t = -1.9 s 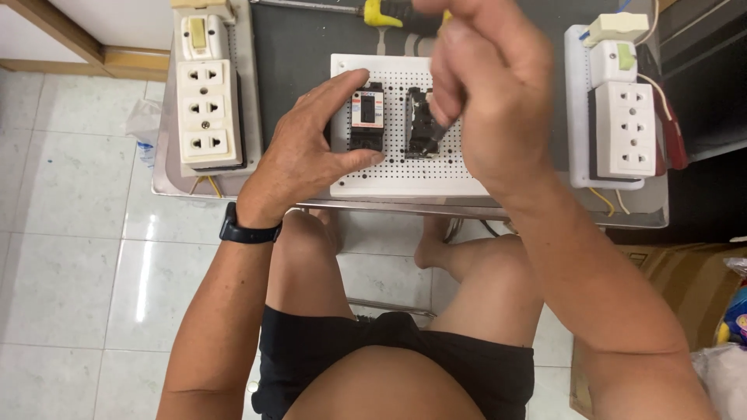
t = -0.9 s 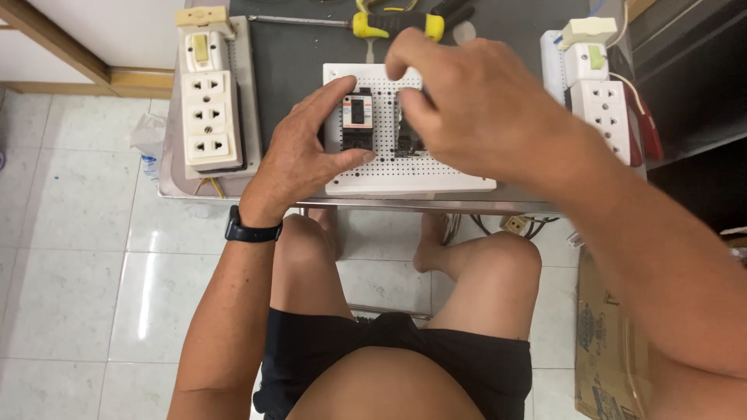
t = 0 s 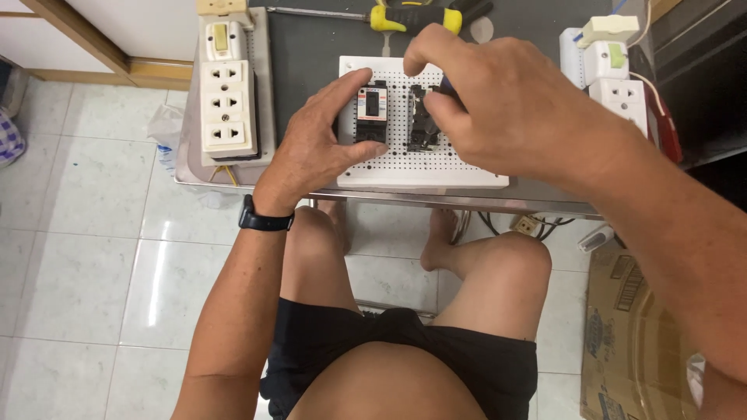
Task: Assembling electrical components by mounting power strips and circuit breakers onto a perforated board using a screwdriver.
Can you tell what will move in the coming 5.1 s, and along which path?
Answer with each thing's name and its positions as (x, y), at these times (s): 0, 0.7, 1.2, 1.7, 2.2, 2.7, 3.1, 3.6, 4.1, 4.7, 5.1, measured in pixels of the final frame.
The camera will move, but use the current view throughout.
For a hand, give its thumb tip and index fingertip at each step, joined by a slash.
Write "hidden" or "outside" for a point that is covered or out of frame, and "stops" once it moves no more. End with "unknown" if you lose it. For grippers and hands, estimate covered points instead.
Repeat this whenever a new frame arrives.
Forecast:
dark screwdriver with blue cap: (445, 91) (453, 96) (452, 104) (453, 103) (452, 95) (470, 81) (487, 52) (488, 45) (475, 59) (469, 51) (472, 53)
left hand: (384, 149)/(368, 73) (413, 155)/(427, 85) (410, 157)/(426, 84) (418, 160)/(436, 70) (417, 161)/(433, 71) (421, 160)/(432, 66) stops
right hand: (443, 95)/(418, 70) (441, 90)/(427, 71) (414, 110)/(433, 62) (453, 117)/(413, 62) (450, 92)/(420, 49) (455, 83)/(438, 54) (485, 26)/outside (491, 18)/outside (474, 39)/(483, 1) (485, 28)/(480, 12) (466, 45)/(462, 35)

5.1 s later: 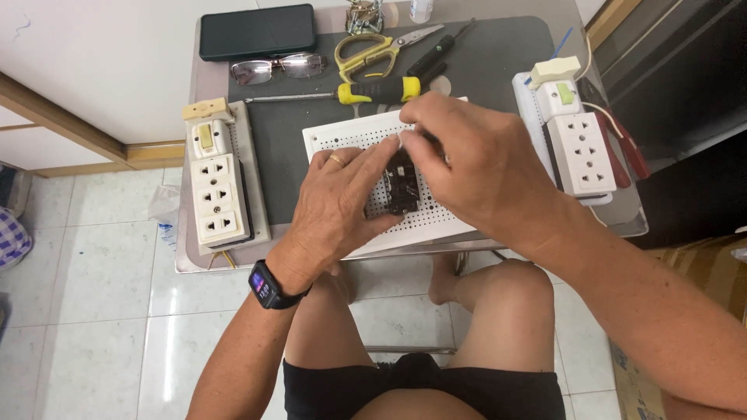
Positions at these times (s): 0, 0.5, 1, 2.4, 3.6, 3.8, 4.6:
dark screwdriver with blue cap: (423, 135) (403, 147) hidden hidden (398, 150) (399, 97) hidden
left hand: (397, 218)/(394, 139) (399, 228)/(393, 133) (398, 227)/(388, 134) (400, 222)/(397, 173) (402, 155)/(373, 184) (405, 148)/(371, 174) (406, 144)/(373, 169)
right hand: (416, 128)/(411, 123) (405, 110)/(388, 107) (399, 110)/(381, 102) (390, 55)/(360, 60) (346, 85)/(349, 129) (361, 75)/(381, 104) (403, 92)/(400, 95)

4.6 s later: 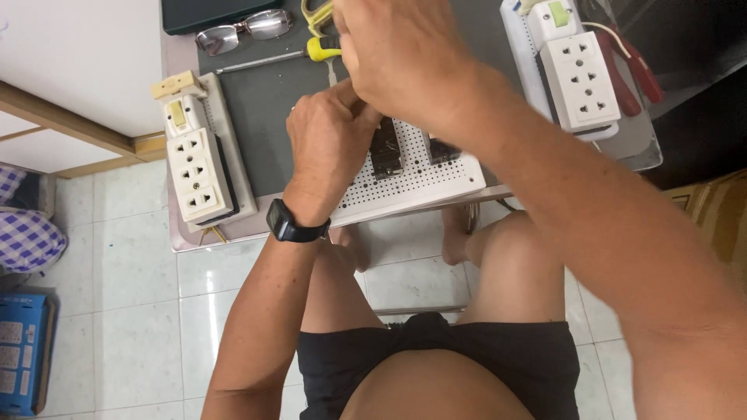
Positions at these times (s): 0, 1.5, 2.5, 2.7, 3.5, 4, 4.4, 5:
dark screwdriver with blue cap: hidden hidden hidden hidden (368, 106) (366, 105) (370, 101) (368, 50)
left hand: (378, 94)/(345, 126) (390, 183)/(376, 105) (389, 183)/(370, 116) (388, 183)/(372, 110) (387, 185)/(369, 120) (379, 186)/(375, 114) (382, 186)/(378, 112) (386, 185)/(379, 105)
right hand: (362, 33)/(358, 36) (350, 48)/(332, 42) (353, 58)/(326, 50) (364, 60)/(334, 49) (364, 55)/(330, 42) (359, 49)/(354, 51) (369, 55)/(339, 37) (381, 61)/(345, 49)

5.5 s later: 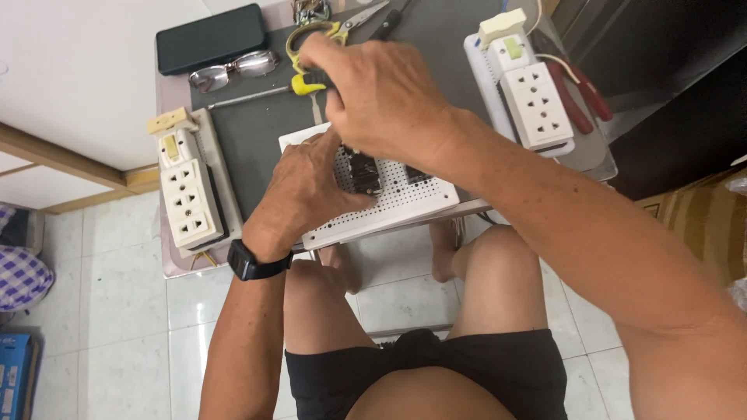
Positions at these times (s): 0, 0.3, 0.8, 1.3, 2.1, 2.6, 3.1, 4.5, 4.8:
dark screwdriver with blue cap: (348, 101) (352, 109) (359, 122) (401, 103) (390, 116) (393, 152) (393, 153) (459, 150) (480, 151)
black circuit breaker without cover: (363, 170) (365, 169) (362, 163) (369, 164) (369, 166) (361, 168) (360, 168) (346, 136) (400, 41)
left hand: (369, 204)/(347, 155) (368, 205)/(355, 147) (368, 197)/(353, 111) (372, 200)/(356, 116) (371, 199)/(358, 136) (372, 202)/(357, 137) (370, 202)/(357, 139) (352, 164)/(308, 156) (384, 84)/(347, 66)
right hand: (348, 85)/(311, 66) (348, 95)/(309, 67) (351, 88)/(333, 59) (399, 78)/(394, 52) (382, 94)/(371, 69) (390, 129)/(360, 108) (386, 146)/(349, 119) (469, 145)/(457, 117) (495, 165)/(492, 153)

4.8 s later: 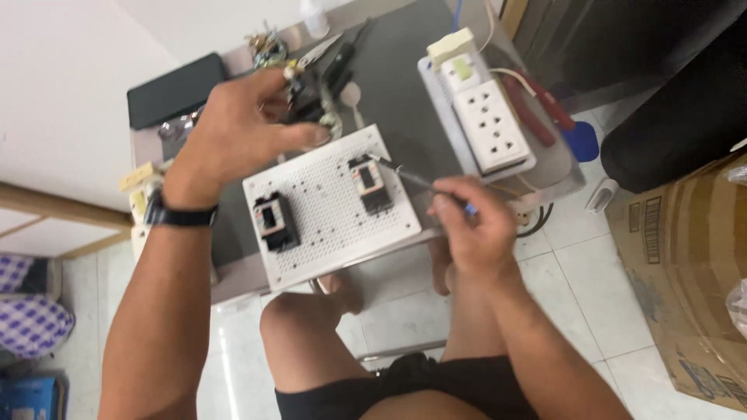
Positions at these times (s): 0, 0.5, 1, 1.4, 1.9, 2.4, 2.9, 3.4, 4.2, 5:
dark screwdriver with blue cap: (425, 184) (421, 169) (417, 166) (412, 168) (418, 169) (414, 171) (480, 164) (456, 113) (384, 52) (381, 49)
black circuit breaker without cover: (310, 99) outside (417, 11) (417, 41) (405, 28) (404, 37) (404, 37) (404, 37) (362, 63) (361, 58)
small metal screw: hidden (414, 80) (414, 80) (414, 80) (414, 80) hidden hidden hidden (325, 24) (345, 36)
left hand: (318, 132)/(277, 121) (403, 14)/outside (411, 70)/outside (412, 99)/(400, 29) (408, 63)/(393, 11) (404, 91)/(434, 87) (393, 21)/(391, 27) (359, 37)/(374, 46) (328, 34)/(334, 36) (352, 37)/(356, 33)
right hand: (442, 197)/(438, 185) (439, 191)/(434, 182) (440, 190)/(432, 182) (439, 189)/(431, 186) (441, 190)/(434, 184) (442, 190)/(434, 187) (491, 200)/(504, 165) (427, 110)/(415, 100) (377, 81)/(379, 64) (373, 82)/(380, 52)

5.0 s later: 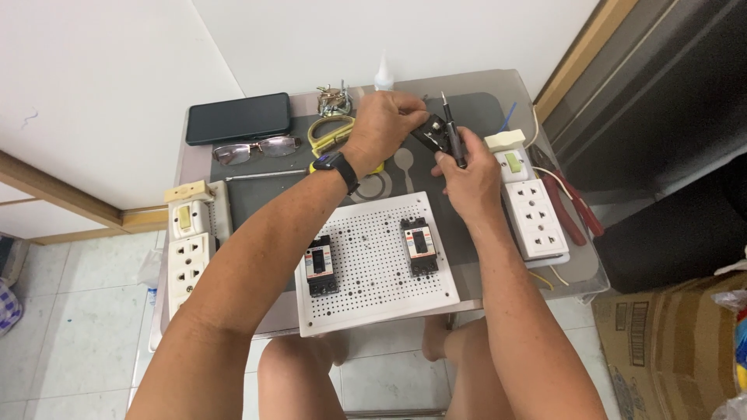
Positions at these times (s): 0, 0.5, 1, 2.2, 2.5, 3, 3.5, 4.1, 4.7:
dark screwdriver with blue cap: (452, 131) (452, 132) (467, 73) (477, 187) (481, 231) (464, 263) (441, 256) (408, 274) hidden
black circuit breaker without cover: (433, 134) (434, 131) (450, 80) (430, 128) hidden hidden hidden hidden hidden
left hand: (424, 113)/(428, 110) (423, 104)/(428, 103) (375, 73)/(386, 89) (348, 291)/(320, 226) stops
right hand: (438, 156)/(449, 132) (440, 155)/(451, 131) (458, 105)/(452, 99) (505, 148)/(518, 147) (475, 220)/(493, 215) (456, 223)/(485, 259) (416, 235)/(421, 226) (412, 214)/(392, 203) (423, 209)/(415, 225)

